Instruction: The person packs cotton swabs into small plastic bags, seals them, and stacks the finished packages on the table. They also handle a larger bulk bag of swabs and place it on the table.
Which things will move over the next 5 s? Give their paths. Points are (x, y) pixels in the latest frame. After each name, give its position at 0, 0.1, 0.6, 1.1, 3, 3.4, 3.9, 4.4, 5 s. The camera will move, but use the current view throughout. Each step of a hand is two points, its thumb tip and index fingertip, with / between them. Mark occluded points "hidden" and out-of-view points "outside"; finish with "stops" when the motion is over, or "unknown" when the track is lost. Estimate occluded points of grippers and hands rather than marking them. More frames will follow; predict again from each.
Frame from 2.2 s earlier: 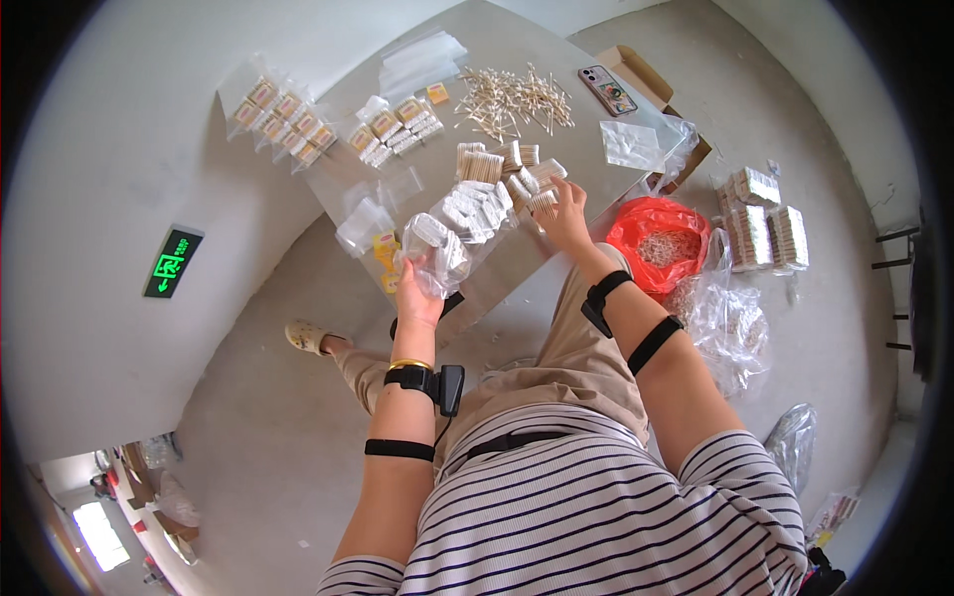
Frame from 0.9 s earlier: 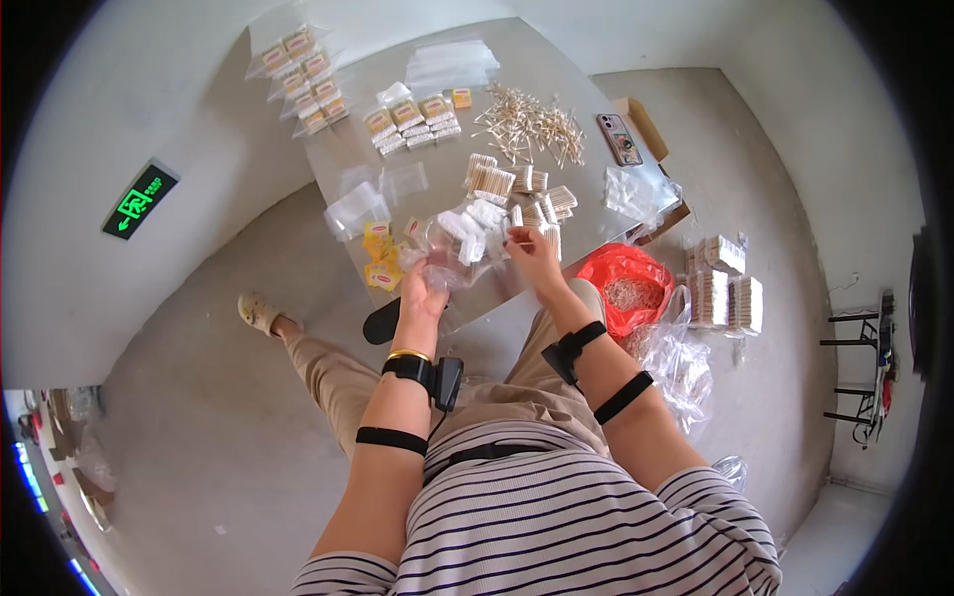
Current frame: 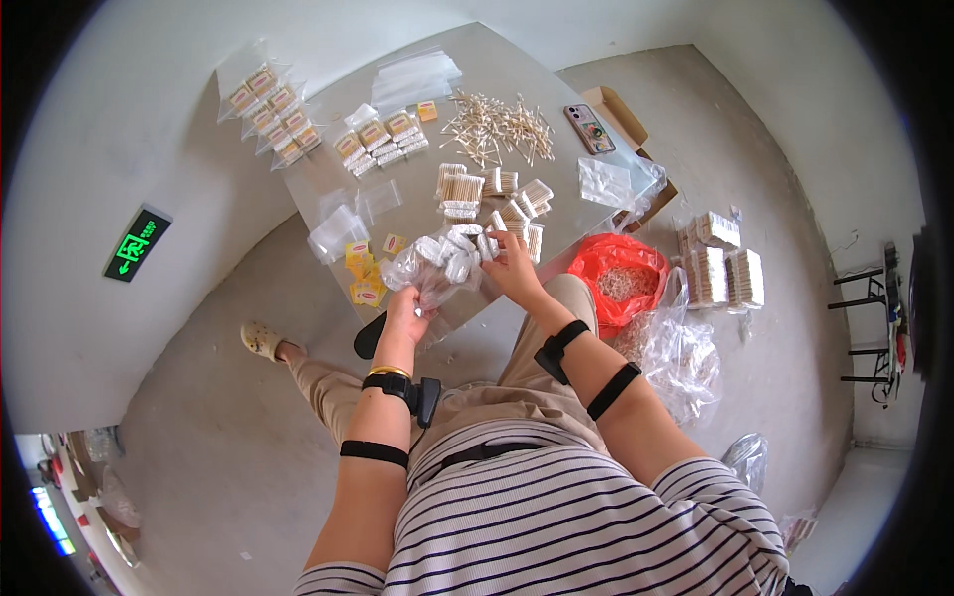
large clear plastic bag: (426, 270) (429, 272) (424, 274) (428, 282) (401, 341) (391, 316) (455, 125) (395, 81) (395, 81)
left hand: (417, 284)/(422, 273) (413, 279)/(424, 272) (411, 273)/(418, 268) (396, 285)/(421, 278) (352, 355)/(386, 345) (318, 336)/(321, 339) (304, 356)/(314, 343) (329, 370)/(336, 362) (369, 338)/(375, 329)
right hand: (481, 267)/(490, 235) (481, 270)/(489, 236) (466, 275)/(473, 238) (488, 269)/(495, 250) (441, 313)/(444, 303) (475, 286)/(471, 286) (548, 146)/(534, 137) (492, 159)/(489, 154) (539, 238)/(539, 234)

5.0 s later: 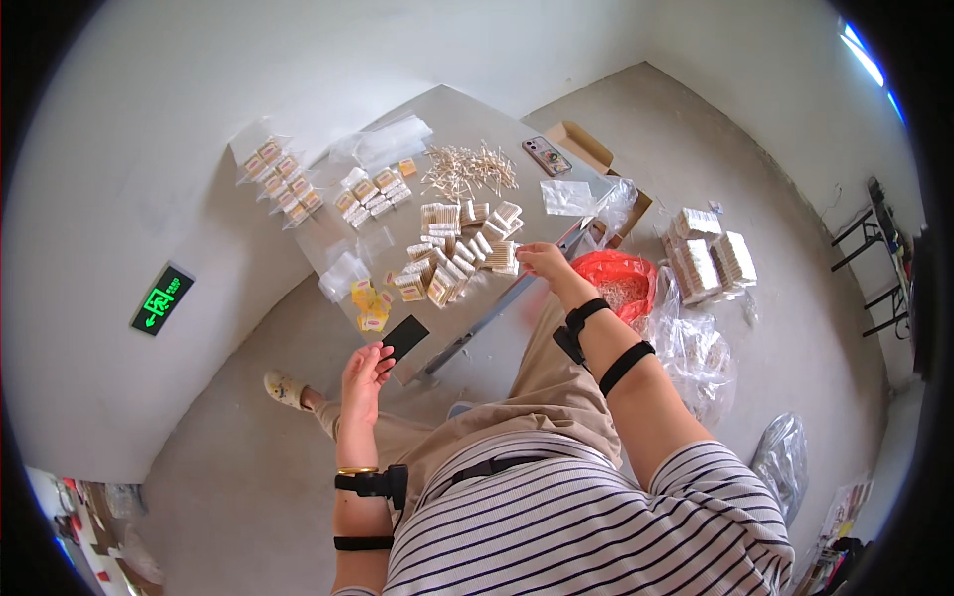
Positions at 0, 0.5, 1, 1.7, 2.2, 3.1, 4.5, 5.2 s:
small cotton swab pack with yellow label: hidden (504, 256) (506, 250) (451, 310) (459, 375) (413, 422) (413, 423) (435, 405)
left hand: (372, 350)/(378, 345) (384, 362)/(389, 360) (409, 336)/(410, 332) (455, 329)/(440, 303) (460, 396)/(445, 369) (431, 436)/(400, 404) (447, 427)/(420, 402) (423, 420)/(401, 405)
right hand: (514, 255)/(514, 253) (478, 271)/(484, 265) (481, 256)/(487, 250) (467, 330)/(454, 287) (474, 387)/(456, 356) (458, 437)/(440, 406) (442, 431)/(434, 395) (457, 410)/(441, 382)

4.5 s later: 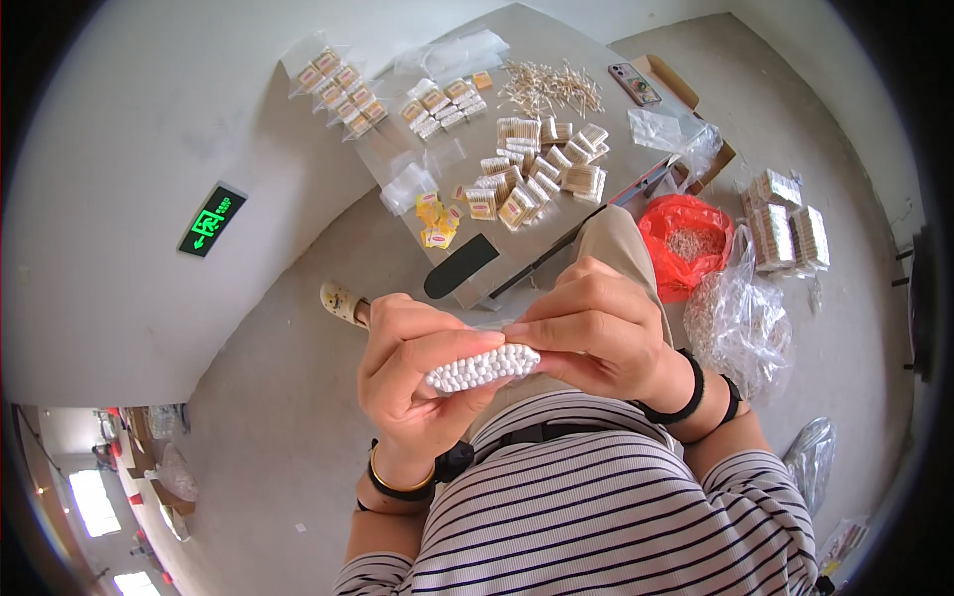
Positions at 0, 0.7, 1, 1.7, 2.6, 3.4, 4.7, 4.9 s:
small cotton swab pack with yellow label: (483, 364) (512, 343) (519, 341) (512, 318) (513, 258) (506, 262) (474, 298) (474, 303)
left hand: (523, 371)/(495, 338) (494, 359)/(470, 339) (499, 361)/(476, 340) (475, 335)/(460, 320) (478, 290)/(463, 230) (457, 266)/(447, 250) (498, 316)/(463, 285) (498, 320)/(462, 292)
right hand: (515, 375)/(514, 330) (539, 351)/(523, 314) (540, 348)/(521, 313) (531, 327)/(514, 293) (543, 277)/(539, 250) (523, 284)/(530, 261) (525, 307)/(507, 284) (521, 310)/(508, 286)

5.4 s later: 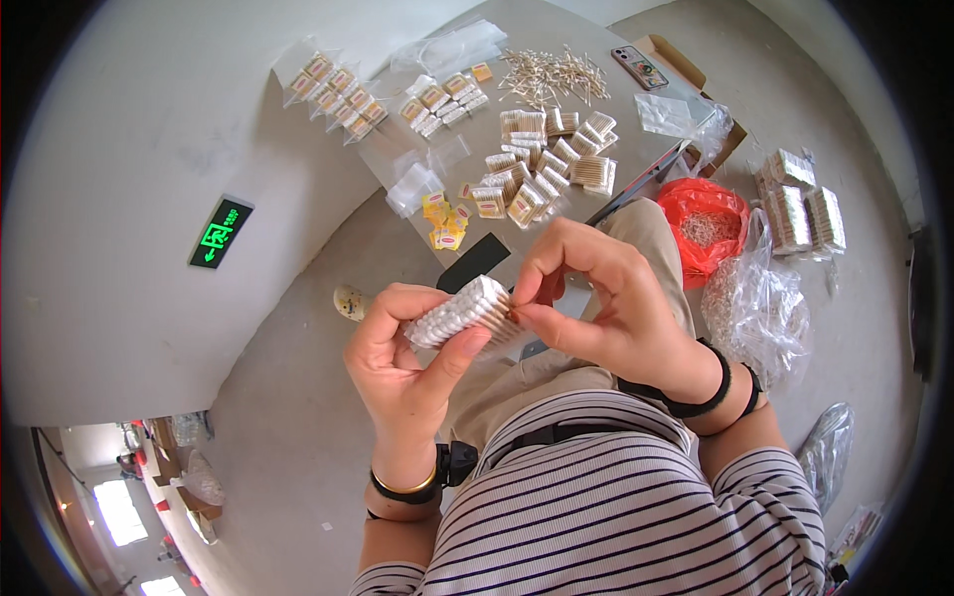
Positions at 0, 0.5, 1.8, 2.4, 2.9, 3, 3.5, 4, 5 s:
small cotton swab pack with yellow label: (462, 316) (459, 316) (505, 364) (500, 364) (448, 288) (448, 281) (448, 289) (444, 286) (435, 282)
left hand: (483, 328)/(445, 308) (481, 328)/(442, 311) (519, 376)/(491, 343) (540, 380)/(502, 346) (397, 290)/(393, 266) (397, 286)/(390, 262) (406, 281)/(427, 276) (415, 280)/(435, 288) (429, 271)/(430, 278)
right hand: (525, 318)/(528, 294) (520, 308)/(518, 290) (532, 376)/(517, 327) (537, 374)/(517, 337) (499, 348)/(482, 268) (486, 333)/(483, 272) (496, 261)/(505, 266) (468, 233)/(490, 263) (458, 230)/(478, 251)

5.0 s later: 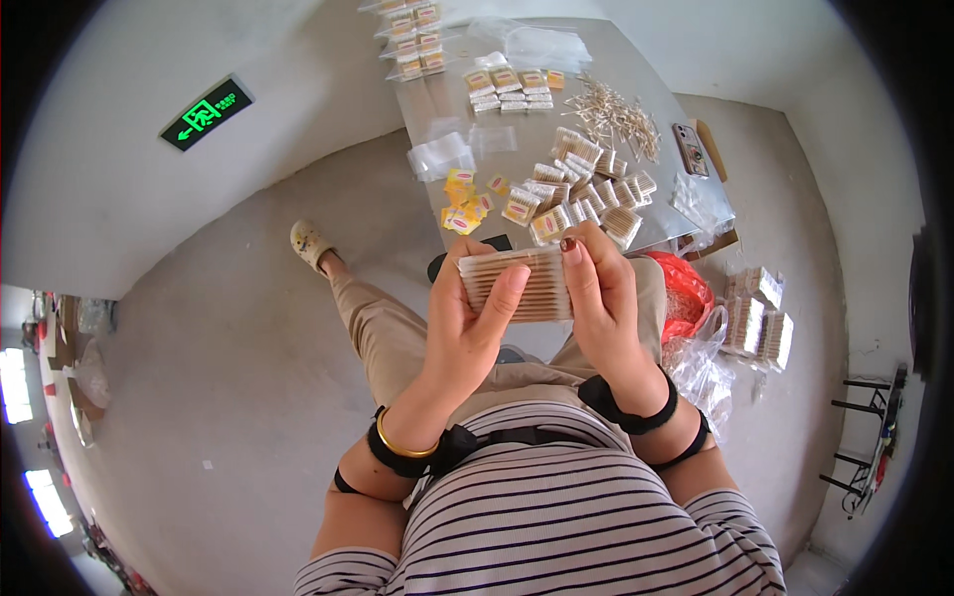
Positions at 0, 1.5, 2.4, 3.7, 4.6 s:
small cotton swab pack with yellow label: (516, 285) (562, 255) (534, 243) (478, 245) (521, 305)
left hand: (524, 273)/(506, 276) (535, 287)/(513, 236) (478, 296)/(470, 276) (470, 247)/(477, 246) (506, 274)/(504, 275)
right hand: (567, 244)/(569, 272) (603, 255)/(600, 251) (546, 223)/(559, 236) (504, 219)/(507, 236) (549, 265)/(556, 256)

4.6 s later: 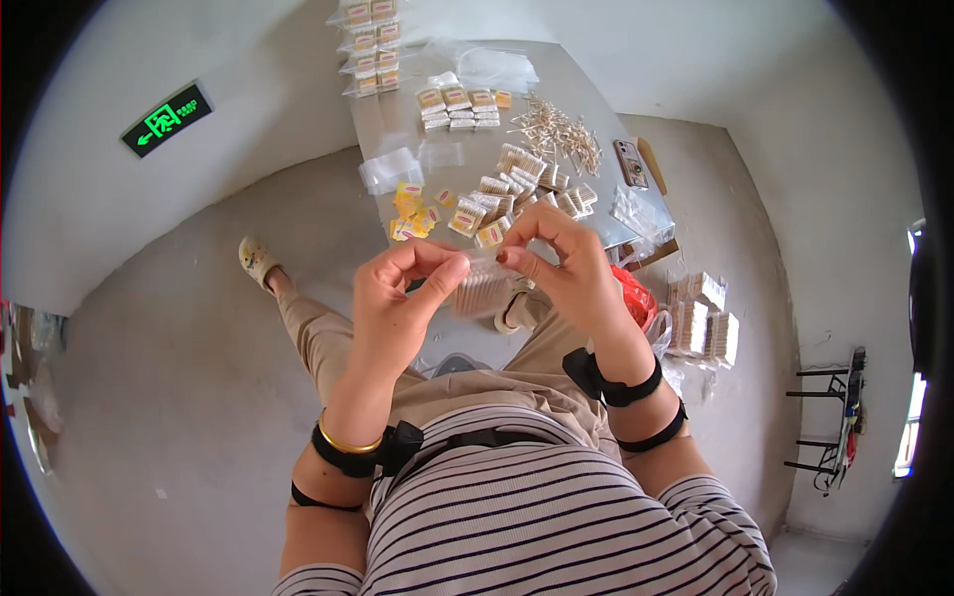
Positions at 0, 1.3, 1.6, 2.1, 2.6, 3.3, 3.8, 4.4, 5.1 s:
small cotton swab pack with yellow label: (480, 285) (403, 223) (395, 224) (405, 225) (471, 182) (483, 105) stops
small cotton swab pack with yellow label: (467, 218) (467, 218) (467, 218) (467, 218) (467, 218) (467, 218) (467, 218) (467, 218) (439, 241)
small clear pack of cotton swabs: hidden hidden hidden hidden hidden (495, 217) (492, 208) (490, 197) (483, 212)
left hand: (462, 264)/(460, 266) (326, 175)/(421, 170) (364, 187)/(428, 173) (343, 185)/(415, 159) (387, 204)/(406, 202) (437, 308)/(422, 298) (437, 298)/(423, 294) (470, 266)/(480, 282) (434, 253)/(412, 250)
right hand: (501, 258)/(507, 249) (468, 281)/(473, 259) (467, 283)/(471, 261) (470, 234)/(450, 231) (498, 184)/(490, 183) (490, 105)/(498, 112) (485, 216)/(492, 212) (473, 215)/(478, 209) (450, 260)/(452, 245)

